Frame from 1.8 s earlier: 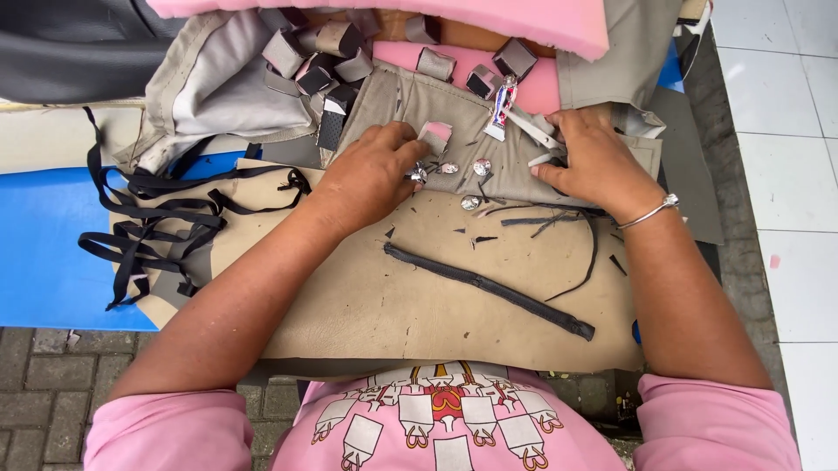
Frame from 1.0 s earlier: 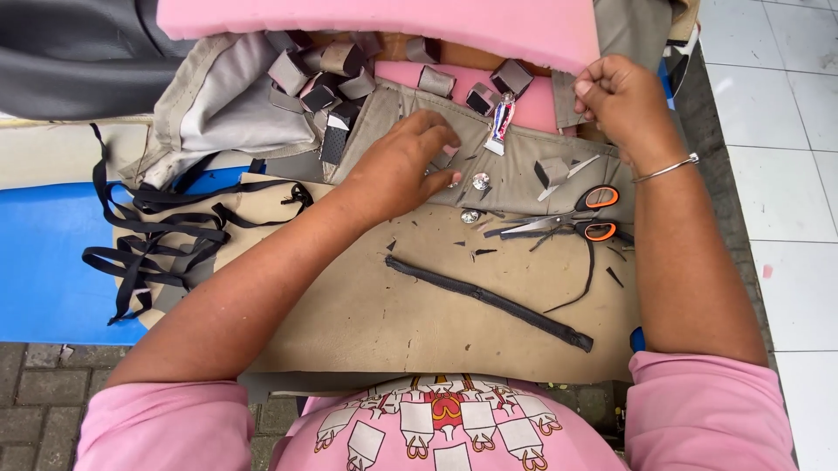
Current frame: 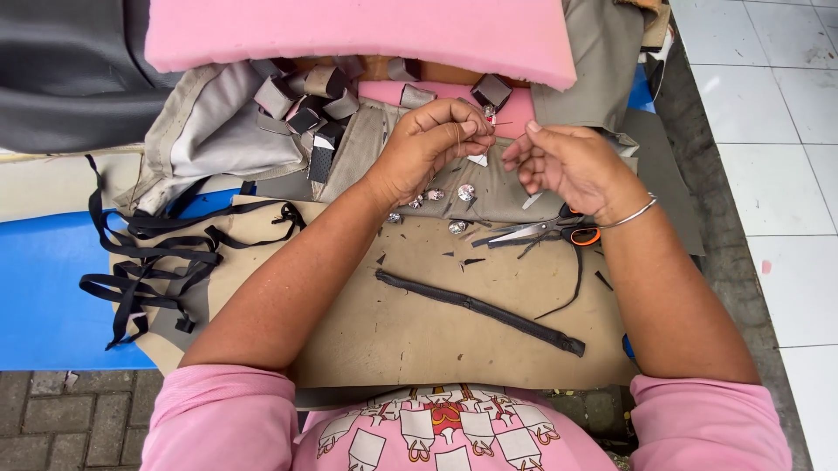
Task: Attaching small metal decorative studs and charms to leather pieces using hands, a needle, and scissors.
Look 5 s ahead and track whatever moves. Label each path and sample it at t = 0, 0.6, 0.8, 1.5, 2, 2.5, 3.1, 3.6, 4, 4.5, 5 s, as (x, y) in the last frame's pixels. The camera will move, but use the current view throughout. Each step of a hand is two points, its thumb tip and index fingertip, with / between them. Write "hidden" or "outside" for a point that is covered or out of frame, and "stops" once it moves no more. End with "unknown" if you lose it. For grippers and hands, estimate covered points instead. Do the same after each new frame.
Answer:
small glue tube: (483, 137) (483, 137) (485, 131) (492, 148) (497, 160) (560, 220) (523, 188) (544, 272) (535, 262) stops
needle with thread: (569, 95) (641, 60) (623, 73) (580, 105) (560, 119) (504, 111) (555, 168) (584, 149) (568, 151) (608, 152) (519, 139)
gray leather loop: (532, 180) (532, 180) (532, 180) (532, 180) (542, 127) (466, 112) (466, 112) (466, 112) (466, 112) hidden hidden
gray and black leather loop: (491, 92) (491, 92) (491, 92) (491, 92) (495, 121) (542, 193) (558, 184) (569, 178) (552, 188) hidden hidden
left hand: (475, 123)/(482, 126) (433, 155)/(469, 137) (489, 153)/(482, 125) (508, 201)/(508, 170) (496, 198)/(502, 184) (547, 262)/(552, 240) (510, 179)/(518, 159) (564, 253)/(549, 244) (521, 189)/(558, 163) (490, 146)/(491, 120) (394, 96)/(391, 91)
right hand: (529, 123)/(507, 149) (659, 42)/(642, 57) (837, 47)/(802, 57) (569, 146)/(583, 142) (543, 137)/(565, 124) (493, 121)/(495, 101) (549, 195)/(552, 178) (583, 164)/(576, 170) (576, 168)/(557, 164) (617, 155)/(604, 151) (517, 148)/(511, 141)

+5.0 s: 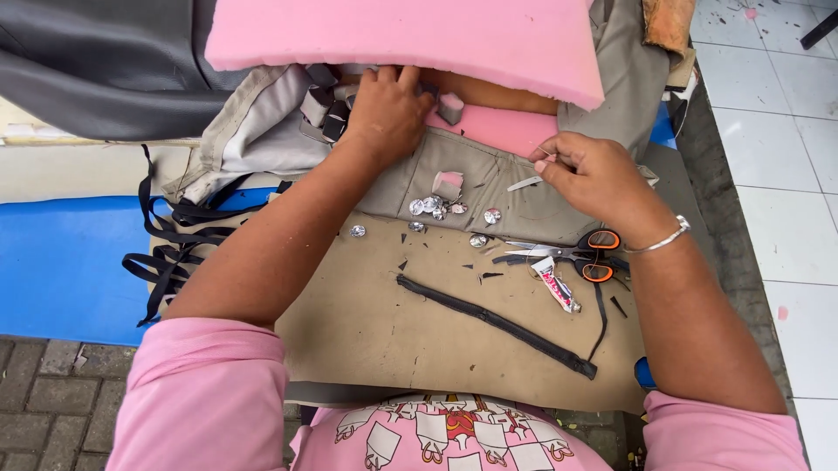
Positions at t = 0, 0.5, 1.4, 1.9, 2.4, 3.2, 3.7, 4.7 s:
needle with thread: (542, 160) (398, 118) (712, 108) (734, 92) hidden hidden hidden hidden
gray and pink leather loop: (448, 184) (448, 184) (453, 174) (336, 197) (214, 221) stops
left hand: (426, 111)/(424, 107) (348, 128)/(342, 132) (441, 182)/(463, 157) (245, 223)/(275, 193) (530, 178)/(534, 119) (512, 149)/(521, 172) (424, 202)/(428, 170) (416, 212)/(413, 193)
right hand: (540, 167)/(534, 161) (403, 132)/(382, 102) (697, 129)/(668, 114) (725, 121)/(694, 91) (703, 76)/(679, 69) unknown

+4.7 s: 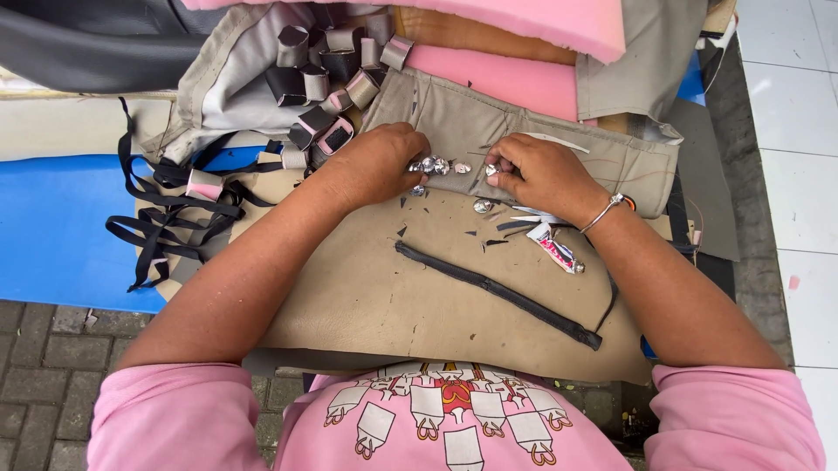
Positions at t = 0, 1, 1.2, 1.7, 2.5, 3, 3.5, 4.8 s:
shiny silver stud: (482, 205) (488, 174) (465, 172) stops
shiny silver stud: hidden hidden hidden hidden (429, 217) (446, 133) (440, 136) (463, 122)
shiny silver stud: (462, 167) (462, 167) (512, 90) (489, 95) stops
left hand: (420, 179)/(417, 158) (438, 172)/(435, 150) (391, 141)/(406, 124) (375, 146)/(381, 135) (428, 224)/(437, 208) (453, 149)/(455, 126) (443, 140)/(440, 124) (461, 128)/(462, 110)
right hand: (492, 180)/(491, 161) (486, 159)/(483, 153) (513, 123)/(522, 93) (502, 112)/(500, 99) (481, 148)/(487, 136) (480, 126)/(470, 127) (475, 158)/(471, 141) (504, 131)/(487, 132)

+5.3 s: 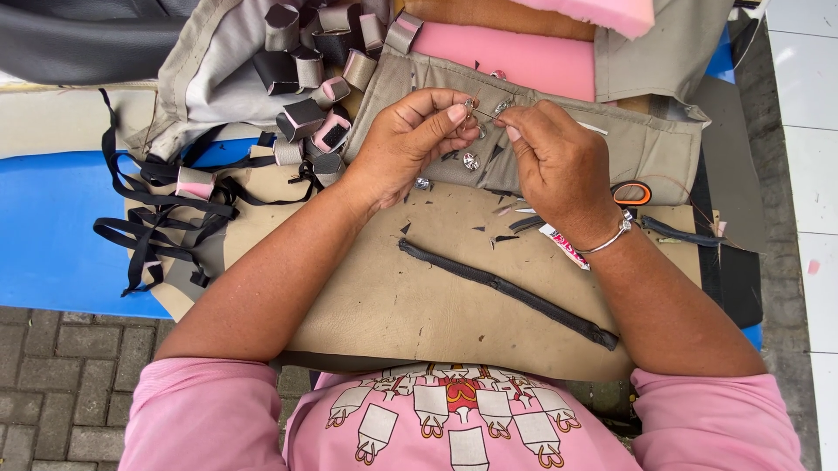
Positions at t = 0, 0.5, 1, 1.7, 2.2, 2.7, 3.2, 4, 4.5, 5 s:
needle with thread: (490, 116) (483, 120) (485, 128) (521, 98) (501, 121) (489, 133) (504, 120) (527, 99) (520, 86) (513, 73)
shiny silver stud: (467, 109) (469, 111) (465, 115) (473, 133) (469, 131) (464, 129) (482, 134) (488, 146) stops
shiny silver stud: (498, 75) (498, 75) (498, 75) (498, 75) (498, 75) (498, 75) (498, 75) (498, 75) (499, 77) (498, 114)
left hand: (462, 109)/(471, 100) (463, 113)/(470, 105) (467, 116)/(473, 107) (479, 145)/(479, 119) (477, 144)/(480, 98) (463, 118)/(460, 117) (471, 131)/(467, 119) (450, 100)/(453, 88) (444, 108)/(449, 97) (400, 111)/(406, 101)
right hand: (517, 119)/(498, 121) (507, 123)/(492, 123) (495, 127)/(491, 124) (538, 92)/(523, 87) (508, 134)/(509, 111) (509, 137)/(504, 116) (484, 147)/(487, 126) (525, 107)/(534, 101) (516, 79)/(495, 68) (519, 88)/(514, 83)

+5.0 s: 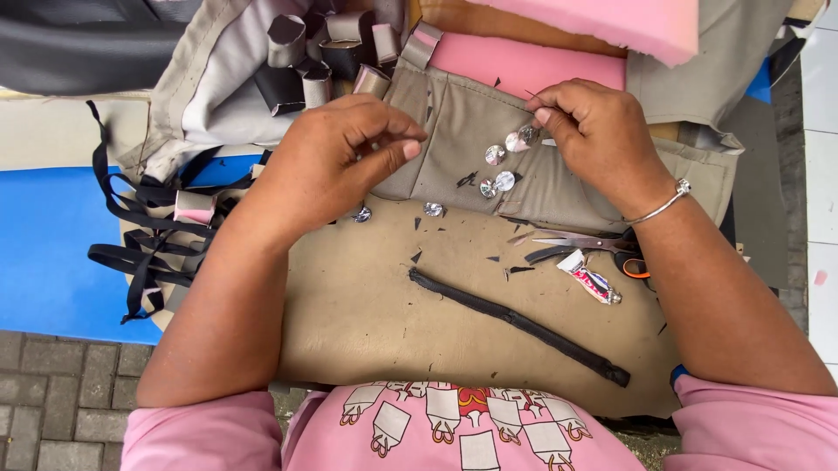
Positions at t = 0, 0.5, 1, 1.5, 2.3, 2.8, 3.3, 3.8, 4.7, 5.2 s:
needle with thread: (534, 98) (592, 94) (646, 100) (657, 96) (628, 103) (588, 101) (558, 100) (587, 78) (572, 91) (565, 97)
shiny silver stud: (516, 141) (498, 168) (498, 168) (498, 168) (498, 168) hidden hidden hidden hidden hidden
shiny silver stud: (361, 213) (361, 213) (399, 226) hidden hidden hidden hidden hidden hidden hidden
left hand: (414, 154)/(420, 142) (300, 236)/(318, 201) (393, 227)/(394, 211) (409, 226)/(427, 215) (513, 124)/(517, 87) (506, 164)/(506, 135) (522, 152)/(522, 129) (528, 150)/(522, 119) (505, 124)/(505, 121) (475, 125)/(493, 110)
right hand: (540, 114)/(535, 109) (566, 102)/(557, 103) (604, 109)/(595, 107) (618, 105)/(607, 106) (600, 114)/(586, 111) (535, 143)/(532, 115) (533, 159)/(550, 133) (554, 136)/(554, 107) (547, 123)/(551, 100) (554, 119)/(548, 109)

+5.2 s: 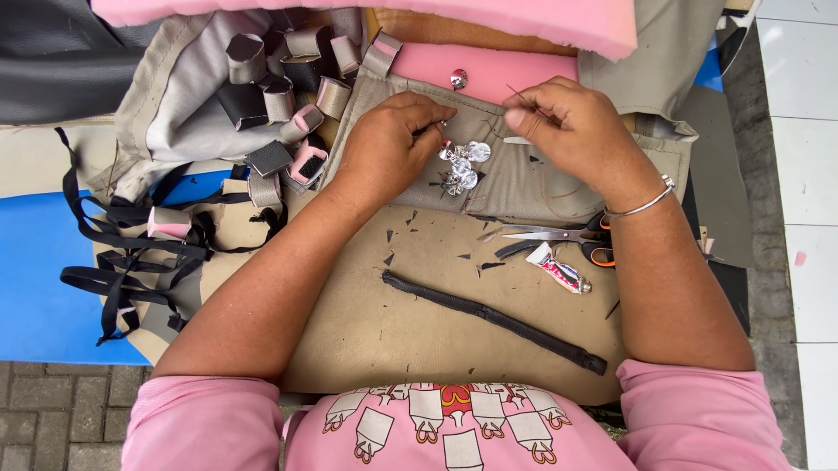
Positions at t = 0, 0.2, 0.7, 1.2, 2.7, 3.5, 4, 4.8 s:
orange and black scissors: (576, 234) (576, 234) (576, 234) (576, 234) (576, 234) (576, 234) (580, 243) (532, 159)
needle with thread: (519, 96) hidden hidden hidden (475, 109) (634, 124) hidden hidden
gray leather loop: hidden hidden hidden hidden (457, 133) (449, 117) (447, 113) (464, 122)
left hand: (436, 127)/(453, 112) (444, 140)/(445, 122) (432, 186)/(427, 178) (426, 175)/(406, 182) (464, 137)/(460, 105) (457, 140)/(460, 107) (454, 138)/(447, 87) (465, 142)/(468, 83)
right hand: (510, 117)/(505, 108) (476, 181)/(478, 163) (476, 161)/(470, 152) (488, 186)/(491, 190) (481, 143)/(481, 108) (644, 133)/(630, 118) (605, 269)/(590, 214) (522, 209)/(530, 149)

